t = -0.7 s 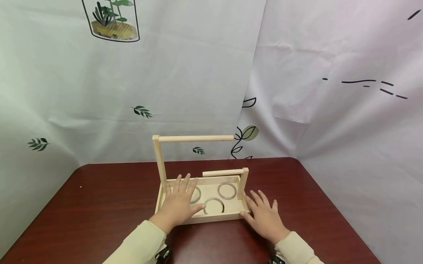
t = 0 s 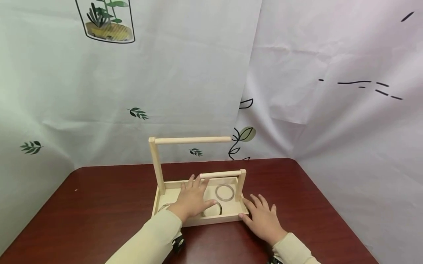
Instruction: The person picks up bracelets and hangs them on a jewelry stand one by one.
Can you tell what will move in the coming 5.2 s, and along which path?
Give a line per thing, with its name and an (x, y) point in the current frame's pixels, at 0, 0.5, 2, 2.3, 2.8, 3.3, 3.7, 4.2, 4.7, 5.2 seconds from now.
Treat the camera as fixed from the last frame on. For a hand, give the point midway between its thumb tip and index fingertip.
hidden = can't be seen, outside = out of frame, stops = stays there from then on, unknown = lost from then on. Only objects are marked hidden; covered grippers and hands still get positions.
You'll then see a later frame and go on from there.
translucent pale purple bangle: (225, 193) (225, 193) (225, 193) (225, 193) (227, 194) (227, 196) (227, 194) (220, 190) (209, 186) (197, 182)
left hand: (209, 192) (218, 190) (228, 196) (228, 198) (226, 200) (226, 201) (226, 197) (219, 193) (208, 188) (197, 185)

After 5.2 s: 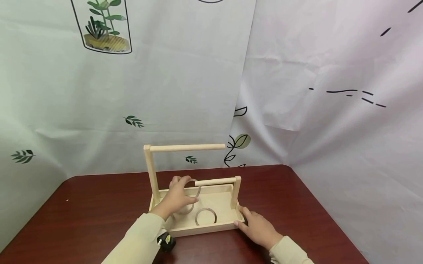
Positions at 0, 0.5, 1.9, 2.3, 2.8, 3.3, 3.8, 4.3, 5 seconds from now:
translucent pale purple bangle: (192, 188) (181, 188) (191, 182) (195, 182) (203, 183) (210, 183) (217, 183) (221, 184) (226, 183)
left hand: (192, 192) (181, 190) (189, 183) (193, 183) (200, 183) (210, 184) (217, 182) (222, 182) (230, 183)

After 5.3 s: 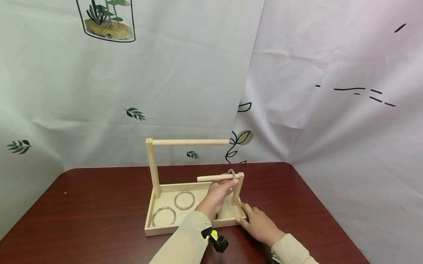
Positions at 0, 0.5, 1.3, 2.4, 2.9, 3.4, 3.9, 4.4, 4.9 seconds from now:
left hand: (234, 180) (236, 180) (237, 180) (230, 184) (221, 188) (213, 193) (205, 196) (201, 205) (202, 210)

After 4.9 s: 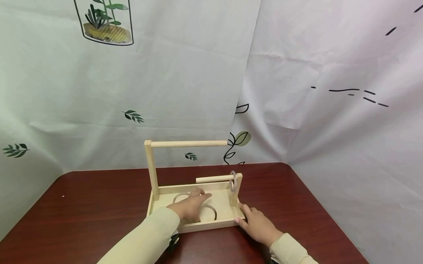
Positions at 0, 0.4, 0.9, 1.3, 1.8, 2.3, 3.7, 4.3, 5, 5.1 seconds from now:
translucent bangle with dark brown streak: (206, 214) (206, 214) (207, 214) (206, 213) (204, 211) (204, 206) (192, 193) (184, 187) stops
left hand: (201, 211) (203, 212) (204, 213) (203, 214) (201, 216) (200, 210) (188, 197) (182, 191) (181, 186) (181, 186)

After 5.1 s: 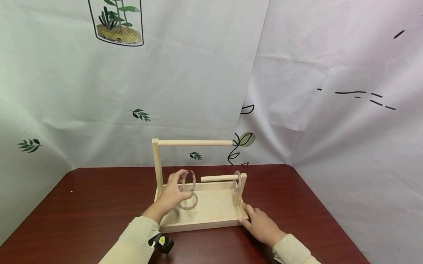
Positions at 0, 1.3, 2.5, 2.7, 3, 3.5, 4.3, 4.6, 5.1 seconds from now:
translucent bangle with dark brown streak: (188, 182) (200, 180) (216, 181) (219, 181) stops
left hand: (186, 184) (198, 184) (214, 185) (217, 185) (219, 185) (218, 184) (218, 184) (215, 186) (204, 186)

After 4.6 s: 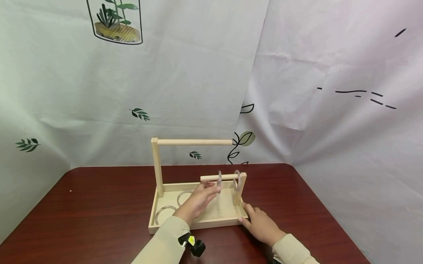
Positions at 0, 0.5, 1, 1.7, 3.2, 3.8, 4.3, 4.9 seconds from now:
left hand: (214, 186) (204, 185) (197, 191) (192, 201) (189, 206) (187, 209) (187, 208) (186, 203)

